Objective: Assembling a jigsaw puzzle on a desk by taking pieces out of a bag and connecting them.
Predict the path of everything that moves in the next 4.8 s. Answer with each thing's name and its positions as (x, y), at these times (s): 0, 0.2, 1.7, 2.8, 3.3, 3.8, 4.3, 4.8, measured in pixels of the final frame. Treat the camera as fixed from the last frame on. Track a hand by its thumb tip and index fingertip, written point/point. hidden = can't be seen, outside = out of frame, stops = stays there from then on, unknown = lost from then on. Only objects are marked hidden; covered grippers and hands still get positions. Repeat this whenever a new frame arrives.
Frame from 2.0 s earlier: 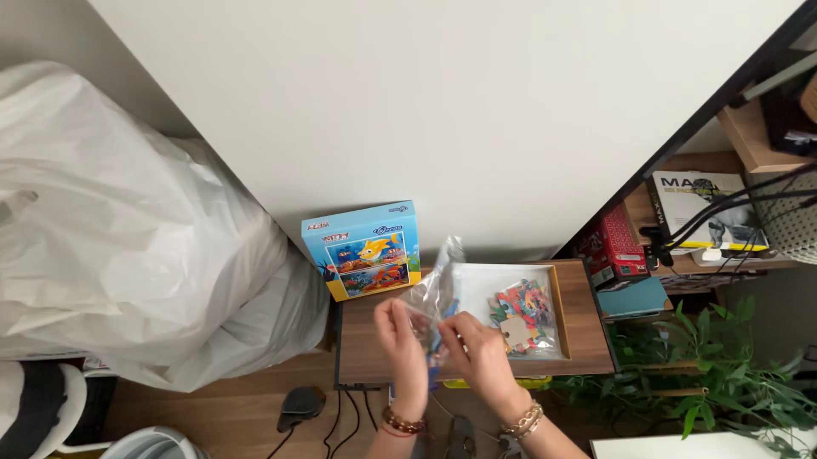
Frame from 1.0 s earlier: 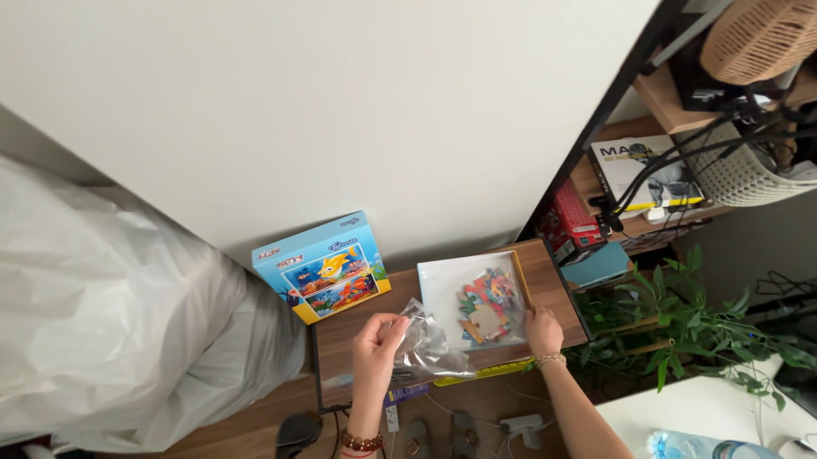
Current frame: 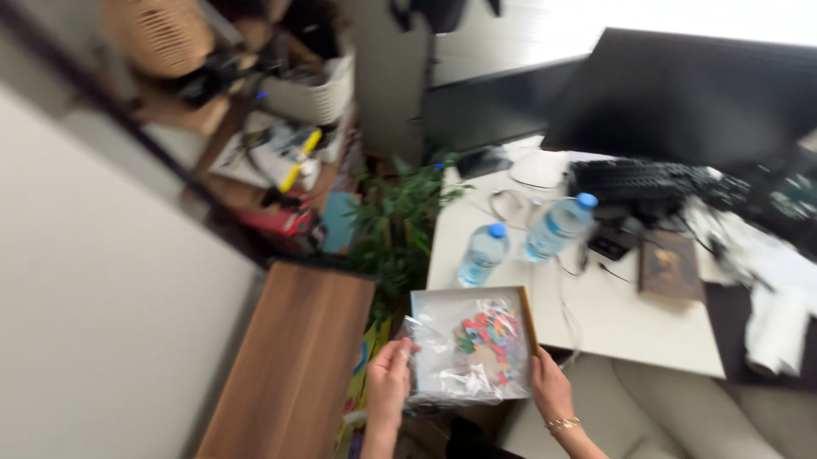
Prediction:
clear plastic bag of puzzle pieces: (431, 370) (463, 362) (298, 415) outside outside outside outside outside
white box tray with bagged puzzle pieces: (472, 344) (528, 336) hidden hidden hidden hidden hidden hidden
left hand: (403, 344)/(416, 352) (452, 326)/(464, 337) (291, 416)/(291, 416) outside outside outside outside outside
right hand: (535, 357)/(538, 346) (586, 362)/(588, 354) (293, 341)/(294, 351) (185, 401)/(203, 407) (222, 438)/(225, 447) (206, 420)/(225, 417) outside outside

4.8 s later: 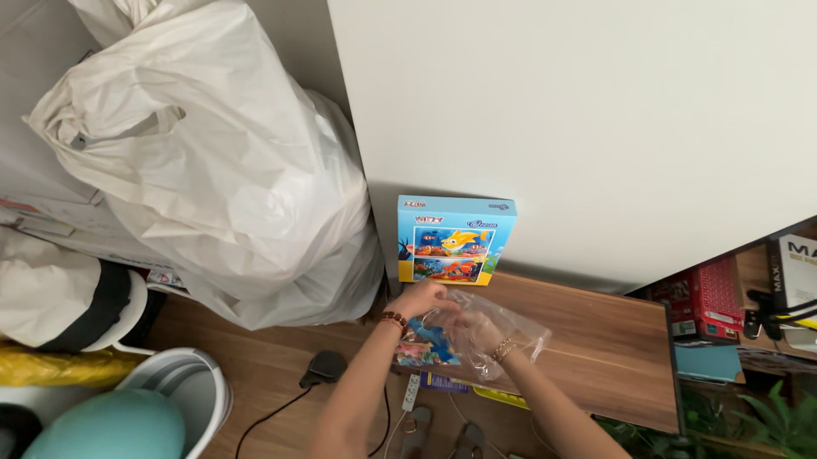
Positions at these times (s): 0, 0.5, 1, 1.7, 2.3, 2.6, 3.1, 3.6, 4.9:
clear plastic bag of puzzle pieces: (460, 339) (456, 339) (447, 324) (444, 316) stops
light blue and yellow puzzle section: hidden hidden (507, 306) (534, 314) (570, 345) (589, 360) (600, 361) (604, 366) (603, 367)
left hand: (458, 309)/(432, 305) (463, 301)/(444, 303) (434, 287)/(432, 286) (515, 321)/(509, 306) (555, 366)/(552, 367) (570, 397)/(568, 389) (565, 404)/(571, 366) (574, 410)/(577, 374) (416, 344)/(406, 328)
right hand: (458, 327)/(450, 325) (454, 327)/(450, 319) (520, 323)/(519, 321) (552, 314)/(551, 316) (563, 325)/(561, 327) (571, 340)/(570, 338) (581, 393)/(599, 376) (584, 397)/(608, 379) (492, 317)/(483, 302)

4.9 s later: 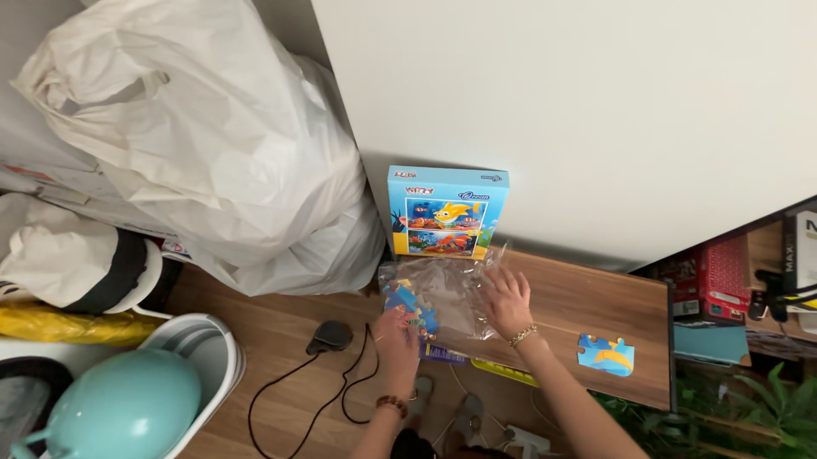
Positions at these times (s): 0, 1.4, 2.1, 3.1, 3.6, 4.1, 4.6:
clear plastic bag of puzzle pieces: (437, 296) (439, 309) (439, 325) (431, 318) (425, 314) (428, 311) (430, 307)
blue clownfish puzzle piece: hidden hidden hidden (460, 315) (556, 331) (552, 318) (549, 326)
left hand: (414, 326)/(404, 310) (403, 320)/(379, 309) (399, 328)/(395, 325) (370, 322)/(370, 322) (367, 326)/(350, 320) (366, 327)/(345, 316) (384, 324)/(368, 305)
right hand: (490, 300)/(482, 285) (474, 304)/(470, 304) (426, 297)/(433, 305) (479, 313)/(478, 313) (564, 317)/(559, 314) (550, 297)/(546, 296) (551, 306)/(542, 305)

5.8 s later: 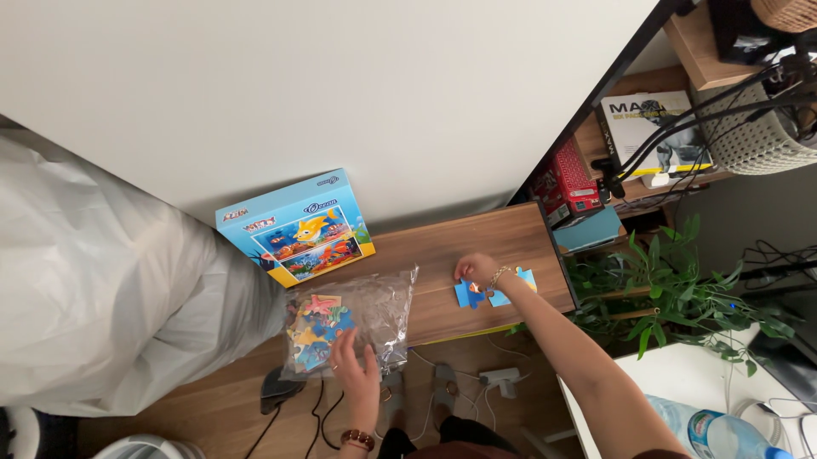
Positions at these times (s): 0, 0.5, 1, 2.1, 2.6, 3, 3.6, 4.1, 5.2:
blue clownfish puzzle piece: (471, 293) (471, 275) (468, 271) (438, 297) (446, 299) (441, 298) (448, 303) stops
left hand: (369, 348)/(354, 330) (367, 352)/(355, 333) (367, 353)/(356, 336) (374, 352)/(366, 334) (374, 353)/(366, 335) (378, 353)/(372, 335) (401, 334)/(391, 325) (424, 335)/(400, 324) (399, 328)/(395, 333)
right hand: (464, 275)/(457, 276) (463, 257)/(459, 254) (464, 251)/(458, 248) (417, 333)/(430, 299) (423, 334)/(438, 300) (422, 338)/(438, 303) (414, 322)/(402, 310) (440, 326)/(440, 327) (383, 320)/(372, 322)

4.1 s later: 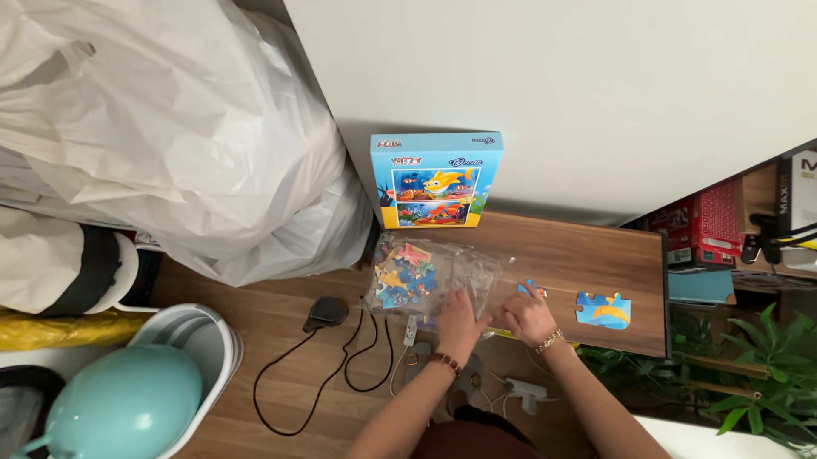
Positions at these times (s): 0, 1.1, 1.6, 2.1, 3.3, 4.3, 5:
dark blue puzzle piece: hidden hidden (452, 283) (522, 303) (559, 302) (565, 307) (564, 300)
left hand: (487, 315)/(467, 296) (472, 300)/(465, 303) (467, 297)/(461, 301) (472, 299)/(461, 305) (530, 350)/(528, 312) (544, 327)/(540, 304) (543, 335)/(540, 300)
right hand: (507, 313)/(506, 314) (443, 288)/(431, 286) (467, 289)/(470, 288) (538, 304)/(534, 294) (563, 308)/(563, 301) (563, 304)/(564, 304) (549, 302)/(564, 293)

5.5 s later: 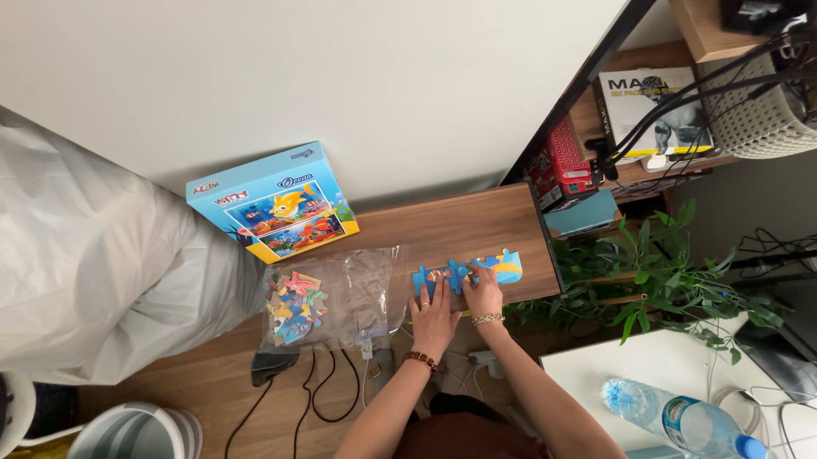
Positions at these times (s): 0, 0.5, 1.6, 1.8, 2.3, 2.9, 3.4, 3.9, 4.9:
blue clownfish puzzle piece: (429, 278) (427, 274) (428, 253) stops
dark blue puzzle piece: (457, 274) (454, 272) (454, 252) stops
left hand: (458, 314)/(444, 279) (456, 309)/(439, 277) (455, 286)/(440, 255) (455, 285)/(440, 255) (459, 292)/(444, 260) (423, 310)/(419, 289) (396, 298)/(392, 300) (400, 304)/(392, 295) (395, 304)/(389, 305)
right hand: (464, 280)/(469, 263) (483, 285)/(482, 270) (471, 298)/(477, 274) (471, 298)/(477, 274) (472, 299)/(477, 275) (452, 310)/(447, 296) (402, 295)/(401, 289) (417, 285)/(419, 284) (425, 289)/(424, 265)

